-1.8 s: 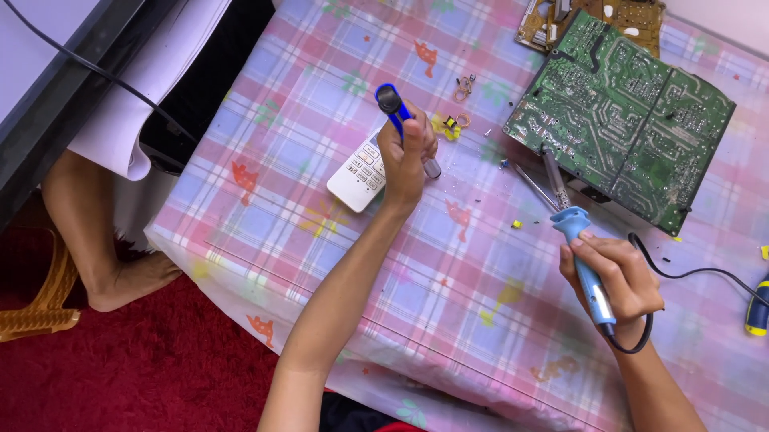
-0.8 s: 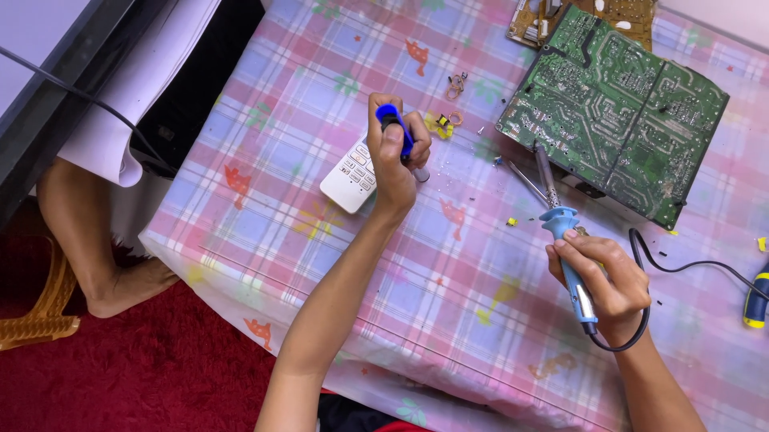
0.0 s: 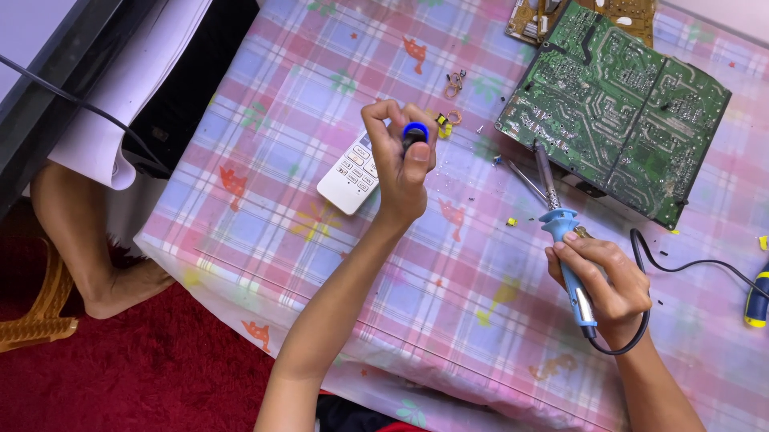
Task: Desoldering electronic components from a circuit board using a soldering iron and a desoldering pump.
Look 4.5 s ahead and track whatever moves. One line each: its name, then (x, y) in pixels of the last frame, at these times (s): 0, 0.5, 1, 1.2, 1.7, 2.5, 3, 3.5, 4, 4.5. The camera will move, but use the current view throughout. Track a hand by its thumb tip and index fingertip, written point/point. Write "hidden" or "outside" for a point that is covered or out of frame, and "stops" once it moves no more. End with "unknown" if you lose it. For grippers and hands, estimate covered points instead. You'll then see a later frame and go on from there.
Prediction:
light blue soldering iron: (560, 227) (567, 223) (592, 199) (610, 188) (601, 192) (647, 165) (649, 163) (751, 147) (659, 157) (650, 151)
blue and grey desoldering pump: (416, 142) (428, 139) (427, 147) (425, 133) (430, 124) (474, 138) (500, 127) (592, 83) (420, 108) (429, 115)
left hand: (423, 143)/(402, 125) (435, 144)/(405, 146) (459, 137)/(431, 131) (453, 129)/(435, 112) (462, 130)/(432, 103) (489, 153)/(471, 126) (511, 145)/(503, 109) (579, 119)/(609, 49) (438, 121)/(413, 95) (447, 126)/(423, 100)
right hand: (553, 247)/(561, 242) (562, 241)/(568, 242) (599, 199)/(621, 207) (634, 188)/(648, 198) (604, 202)/(629, 196) (664, 174)/(684, 160) (669, 174)/(688, 157) outside (689, 154)/(708, 148) (681, 147)/(702, 143)

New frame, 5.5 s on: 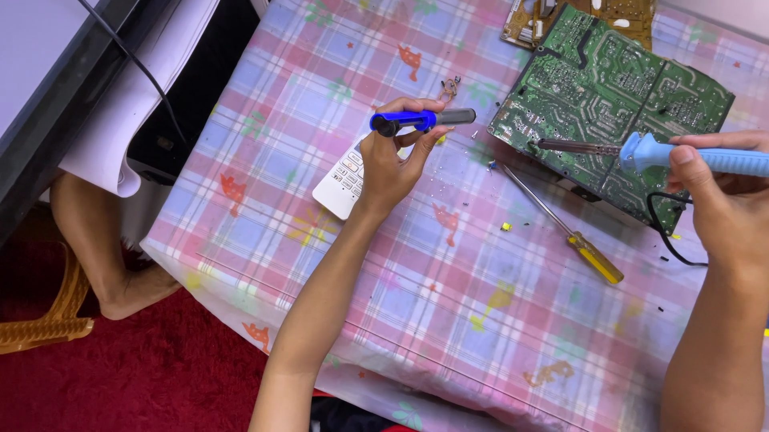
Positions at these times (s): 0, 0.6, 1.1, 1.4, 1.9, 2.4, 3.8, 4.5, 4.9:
light blue soldering iron: (649, 152) (606, 111) (604, 110) (634, 141) (641, 167) (646, 169) (642, 169) (638, 170) (627, 180)
right hand: (679, 151)/(699, 140) (621, 106)/(626, 84) (618, 98)/(636, 80) (659, 128)/(672, 114) (677, 164)/(688, 157) (683, 165)/(690, 157) (679, 164)/(688, 158) (672, 168)/(684, 162) (650, 184)/(670, 178)

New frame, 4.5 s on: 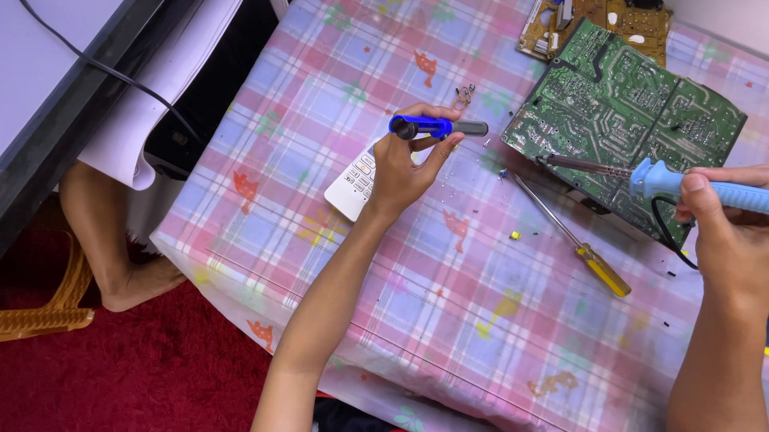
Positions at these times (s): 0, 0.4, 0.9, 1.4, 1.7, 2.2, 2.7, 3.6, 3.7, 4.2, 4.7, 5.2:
light blue soldering iron: (657, 180) (646, 190) (642, 196) (660, 190) (674, 185) (661, 184) (684, 194) (659, 213) (652, 223) (626, 239) (599, 248) (606, 247)
blue and grey desoldering pump: (440, 127) (440, 127) (444, 130) (448, 132) (451, 131) (451, 131) (456, 132) (445, 135) (420, 131) (404, 142) (415, 141) (413, 156)
left hand: (461, 138)/(439, 113) (461, 138)/(439, 110) (464, 142)/(443, 113) (469, 143)/(450, 115) (471, 144)/(454, 116) (472, 144)/(454, 114) (476, 145)/(453, 115) (466, 142)/(439, 119) (442, 127)/(420, 118) (386, 133)/(411, 144) (427, 150)/(429, 150) (407, 170)/(436, 174)
right hand: (693, 180)/(706, 174) (671, 195)/(692, 190) (663, 203)/(688, 198) (687, 193)/(709, 183) (706, 191)/(716, 182) (689, 187)/(707, 181) (730, 191)/(736, 190) (694, 217)/(709, 225) (683, 234)/(697, 238) (639, 253)/(655, 256) (598, 267)/(614, 266) (608, 262)/(627, 264)

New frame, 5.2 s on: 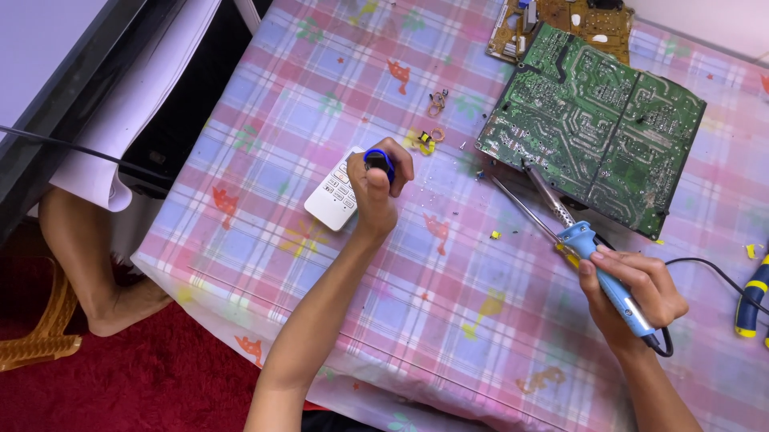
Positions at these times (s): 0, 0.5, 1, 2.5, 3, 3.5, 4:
light blue soldering iron: (582, 242) (586, 241) (600, 232) (585, 234) (586, 234) (584, 232) (597, 229)
blue and grey desoldering pump: (381, 166) (411, 151) (409, 163) (456, 163) stops
left hand: (373, 181)/(408, 181) (418, 161)/(387, 163) (447, 158)/(424, 147) (477, 179)/(459, 156) (480, 187)/(462, 162) (481, 183)/(464, 160) (480, 181)/(461, 155)
right hand: (584, 256)/(602, 258) (591, 255)/(611, 256) (619, 249)/(634, 252) (593, 250)/(612, 250) (595, 249)/(613, 251) (591, 245)/(610, 249) (610, 241)/(627, 245)

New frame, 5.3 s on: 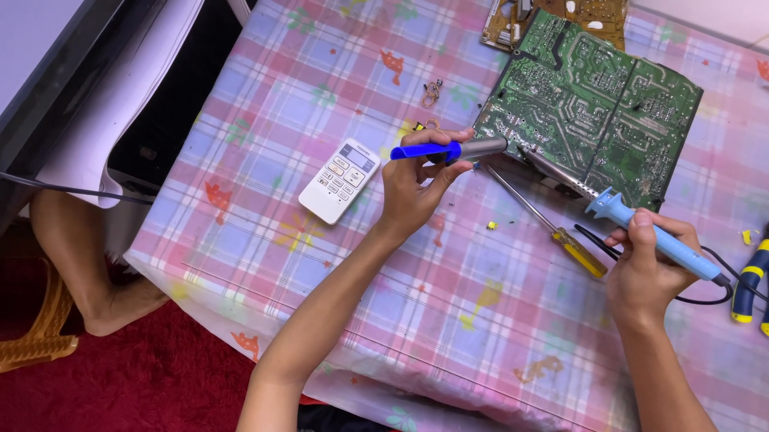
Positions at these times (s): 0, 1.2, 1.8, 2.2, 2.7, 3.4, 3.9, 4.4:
light blue soldering iron: (614, 209) (595, 218) (582, 221) (581, 220) (589, 218) (612, 210) stops
blue and grey desoldering pump: (451, 151) (455, 152) (458, 152) (462, 153) (465, 155) (474, 155) (496, 135) (430, 115)
left hand: (470, 169)/(445, 140) (473, 167)/(451, 140) (475, 169)/(455, 142) (478, 171)/(461, 143) (481, 173)/(464, 145) (488, 178)/(478, 153) (508, 156)/(512, 123) (450, 130)/(434, 103)
right hand: (643, 219)/(651, 222) (609, 231)/(626, 231) (586, 235)/(606, 235) (587, 234)/(606, 233) (595, 229)/(615, 230) (635, 221)/(649, 224) stops

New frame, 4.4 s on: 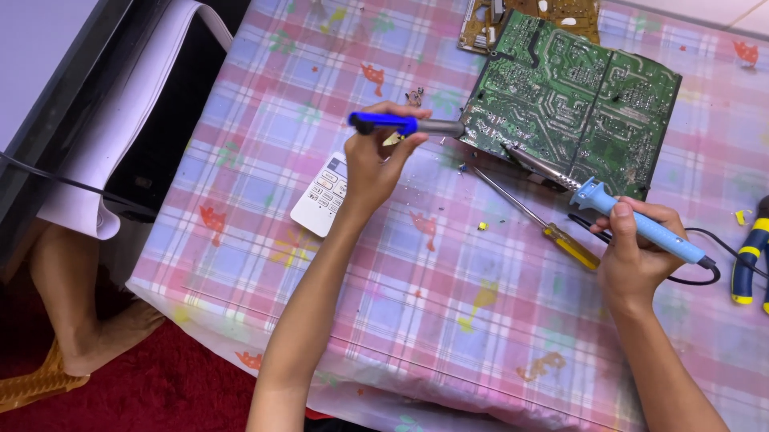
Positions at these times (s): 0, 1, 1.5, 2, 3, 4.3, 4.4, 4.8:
light blue soldering iron: (596, 199) (590, 206) (585, 208) (581, 212) (580, 211) (589, 207) stops
blue and grey desoldering pump: (406, 125) (379, 137) (372, 136) (365, 160) (390, 145) (412, 143) stops
left hand: (427, 138)/(408, 114) (401, 138)/(378, 123) (392, 131)/(379, 117) (331, 172)/(377, 178) (415, 155)/(404, 133) (436, 156)/(421, 131) stops
right hand: (622, 209)/(633, 209) (619, 213)/(629, 213) (606, 219)/(618, 217) (601, 224)/(615, 221) (598, 221)/(611, 220) (610, 218)/(623, 216) stops

